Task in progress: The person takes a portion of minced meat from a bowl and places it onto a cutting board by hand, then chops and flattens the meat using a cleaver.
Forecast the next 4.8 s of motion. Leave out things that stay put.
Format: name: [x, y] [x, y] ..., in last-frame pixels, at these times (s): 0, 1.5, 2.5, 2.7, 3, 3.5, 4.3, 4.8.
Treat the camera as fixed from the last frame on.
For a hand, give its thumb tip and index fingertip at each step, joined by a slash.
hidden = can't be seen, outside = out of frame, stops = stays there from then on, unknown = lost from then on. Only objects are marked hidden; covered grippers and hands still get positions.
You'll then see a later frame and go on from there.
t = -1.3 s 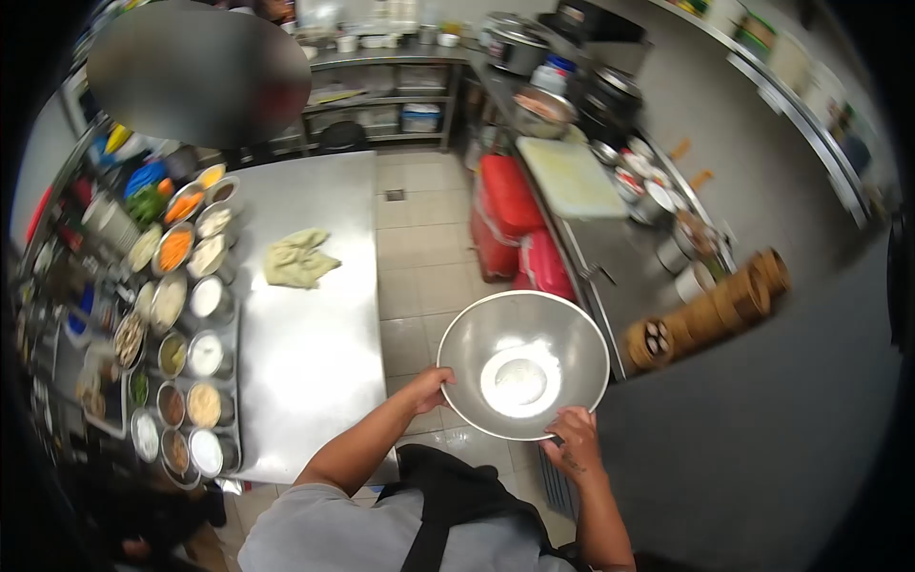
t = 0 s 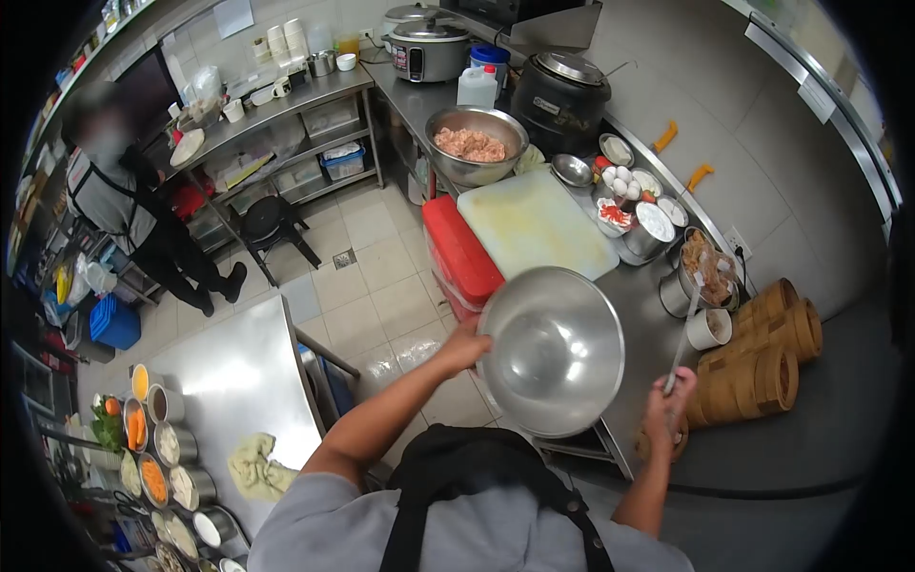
empty steel mixing bowl: [550, 352] [637, 331] stops
steel cleaver: [686, 326] [590, 224] [586, 249] [586, 249] [588, 259] [587, 260] [616, 172] [602, 181]
portion of minced meat: hidden hidden hidden hidden [491, 152] [534, 113] [542, 236] [542, 236]
left hand: [494, 344]/[499, 323] [475, 149]/[482, 134] [477, 171]/[499, 164] [477, 180]/[492, 172] [488, 156]/[488, 146] [540, 106]/[549, 100] [512, 189]/[515, 180] [508, 200]/[510, 194]
right hand: [656, 388]/[674, 372] [551, 263]/[563, 262] [553, 291]/[565, 290] [551, 290]/[561, 290] [555, 298]/[565, 298] [554, 299]/[564, 299] [578, 210]/[585, 219] [563, 213]/[566, 223]

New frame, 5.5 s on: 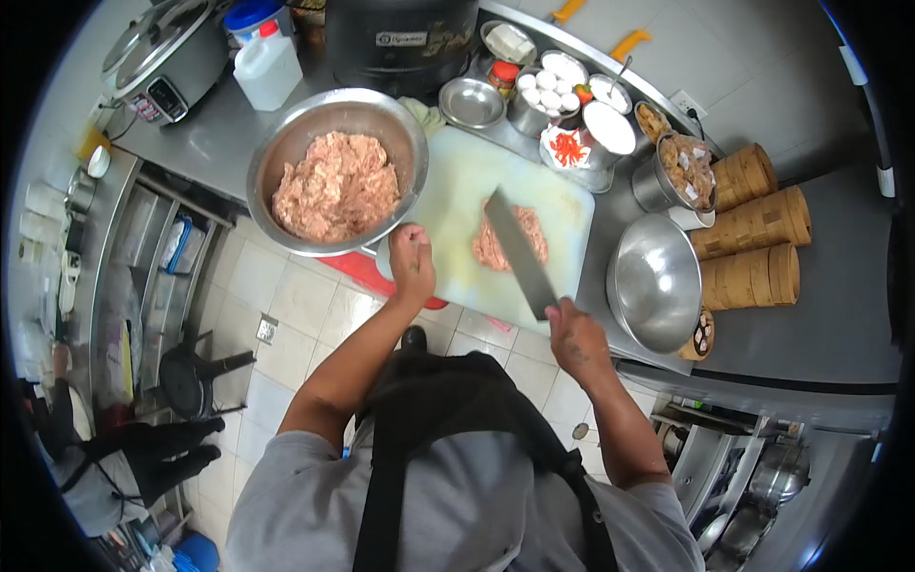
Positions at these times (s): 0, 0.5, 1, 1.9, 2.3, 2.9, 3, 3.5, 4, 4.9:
steel cleaver: [519, 255] [566, 215] [521, 274] [590, 212] [583, 220] [606, 222] [566, 265] [598, 267] [558, 274] [555, 220]
right hand: [553, 306]/[562, 306] [574, 299]/[580, 300] [553, 306]/[560, 306] [592, 286]/[598, 287] [585, 286]/[590, 287] [611, 285]/[611, 289] [591, 298]/[597, 299] [610, 324]/[614, 327] [578, 313]/[582, 311] [565, 284]/[570, 285]

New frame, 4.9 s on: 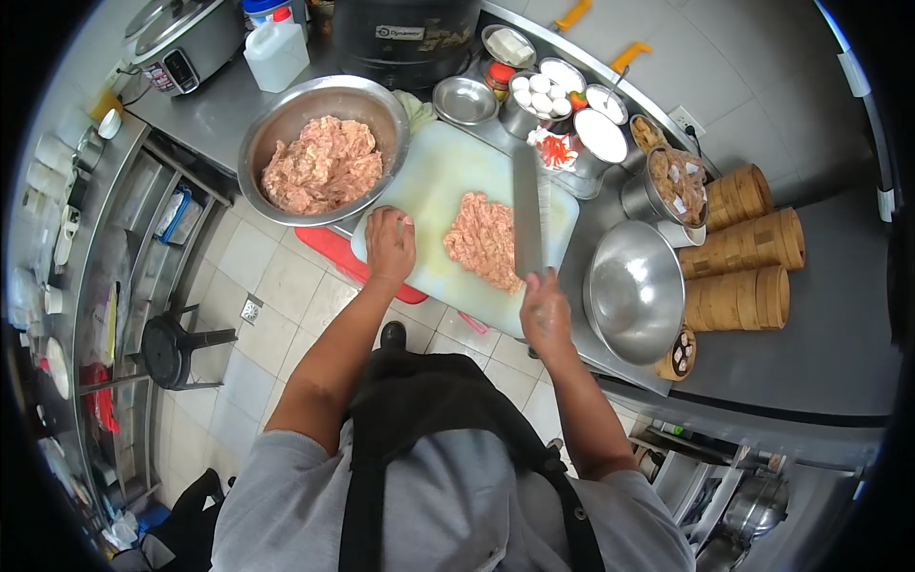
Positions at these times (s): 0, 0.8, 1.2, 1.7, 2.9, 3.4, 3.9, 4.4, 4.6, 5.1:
steel cleaver: [528, 216] [500, 247] [499, 245] [487, 285] [499, 256] [525, 216] [505, 234] [502, 230] [528, 210] [514, 240]
left hand: [409, 221]/[404, 218] [399, 222]/[396, 218] [389, 219]/[388, 214] [388, 218]/[387, 215] [392, 221]/[389, 220] [396, 221]/[391, 219] [382, 222]/[382, 219] [360, 197]/[363, 196] [380, 199]/[380, 196] [404, 210]/[401, 202]
right hand: [532, 280]/[539, 283] [524, 298]/[533, 299] [521, 314]/[531, 315] [517, 326]/[528, 325] [526, 296]/[531, 294] [535, 280]/[541, 284] [537, 282]/[544, 284] [525, 281]/[534, 282] [549, 270]/[556, 274] [534, 284]/[544, 292]

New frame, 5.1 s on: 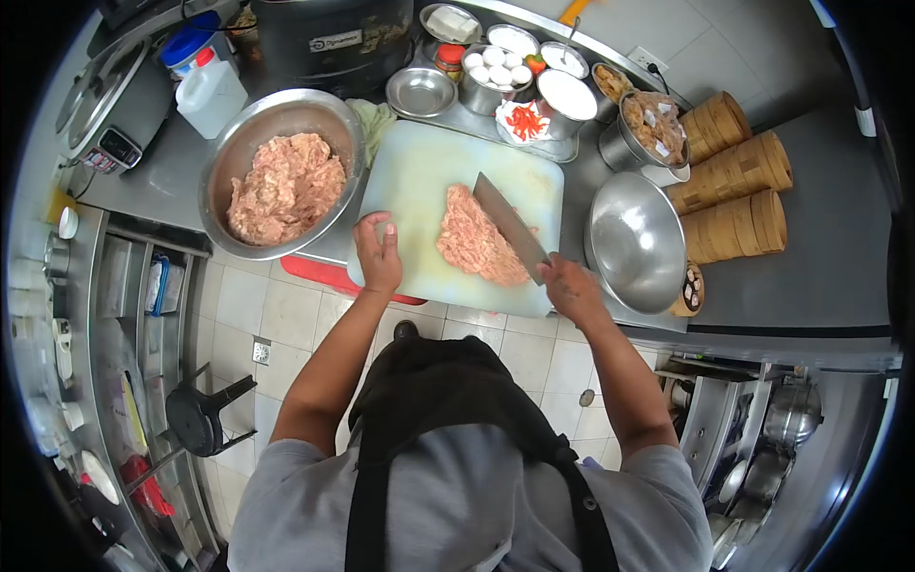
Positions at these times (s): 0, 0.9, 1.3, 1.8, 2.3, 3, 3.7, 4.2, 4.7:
steel cleaver: [510, 227] [541, 264] [468, 221] [559, 268] [508, 209] [548, 291] [510, 225] [527, 231] [532, 223]
portion of minced meat: [480, 239] [490, 234] [478, 226] [479, 233] [483, 231] [479, 240] [482, 219] [486, 226] [478, 230]
left hand: [392, 227]/[385, 218] [452, 210]/[447, 191] [449, 211]/[442, 193] [476, 188]/[473, 176] [427, 198]/[414, 187] [475, 215]/[475, 210] [464, 227]/[456, 196] [471, 238]/[483, 219] [424, 210]/[423, 196]
right hand: [542, 268]/[553, 272] [545, 300]/[541, 310] [500, 276]/[508, 279] [570, 305]/[566, 319] [538, 248]/[543, 254] [550, 332]/[544, 343] [523, 292]/[528, 290] [546, 284]/[550, 292] [554, 283]/[561, 289]

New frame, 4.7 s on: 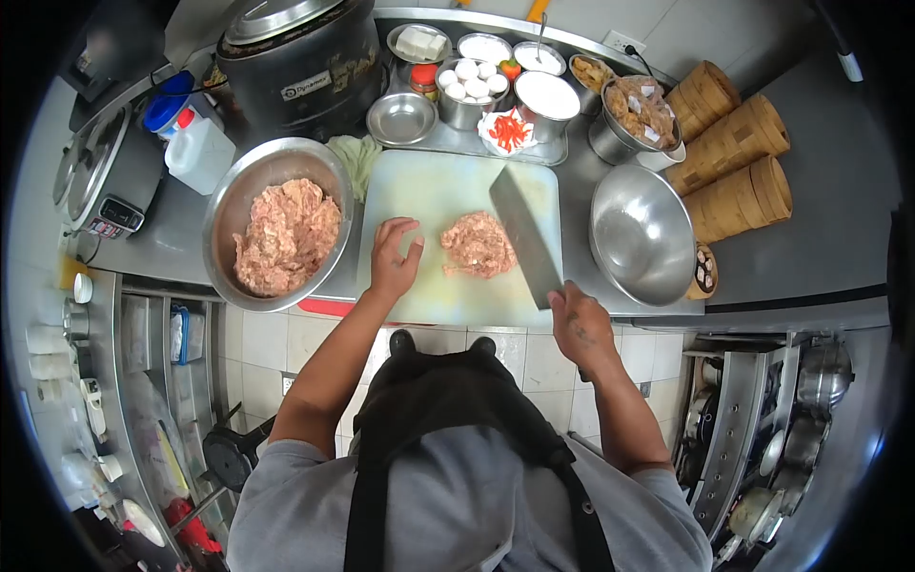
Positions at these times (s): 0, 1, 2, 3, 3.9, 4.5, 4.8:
steel cleaver: [525, 239] [549, 260] [544, 229] [528, 214] [477, 243] [483, 267] [497, 265]
left hand: [419, 240]/[416, 226] [410, 235]/[408, 226] [403, 233]/[403, 223] [389, 230]/[390, 222] [378, 231]/[382, 222] stops
right hand: [554, 296]/[563, 300] [555, 323]/[560, 330] [539, 302]/[550, 299] [531, 291]/[538, 296] [509, 299]/[519, 293] [524, 316]/[536, 315] [539, 315]/[553, 312]

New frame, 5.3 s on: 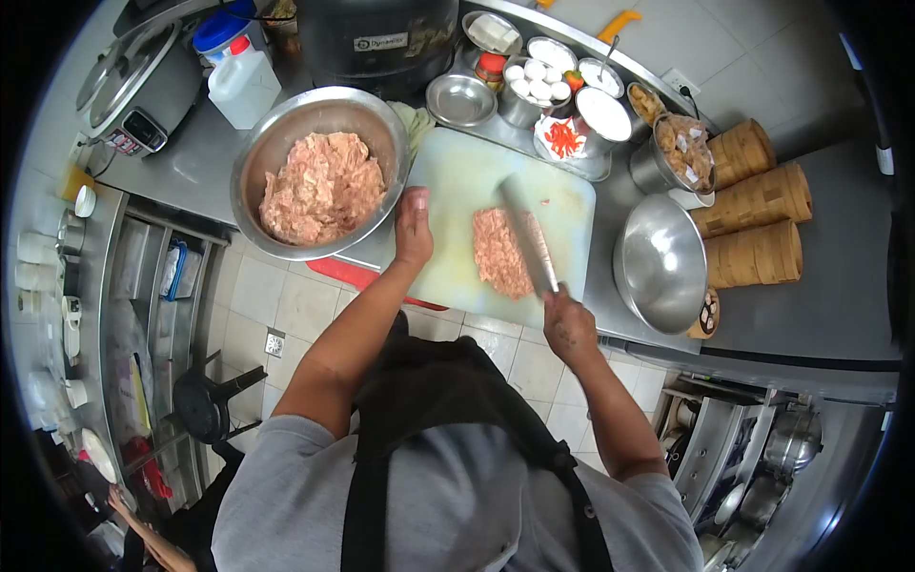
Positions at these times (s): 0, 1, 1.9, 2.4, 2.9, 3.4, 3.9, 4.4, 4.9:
steel cleaver: [526, 237] [540, 260] [551, 263] [579, 245] [604, 292] [619, 248] [686, 186] [658, 172] [619, 176]
left hand: [420, 201]/[426, 194] [423, 201]/[430, 199] [427, 201]/[433, 199] [429, 202]/[436, 200] [457, 236]/[452, 232] [195, 226]/[214, 206] [95, 149]/[116, 124] outside [208, 19]/[226, 12]
right hand: [547, 297]/[557, 296] [562, 305]/[571, 298] [571, 308]/[578, 306] [583, 304]/[587, 307] [619, 328]/[619, 341] [635, 303]/[628, 313] [671, 253]/[654, 276] [634, 217]/[606, 231] [556, 229]/[533, 235]

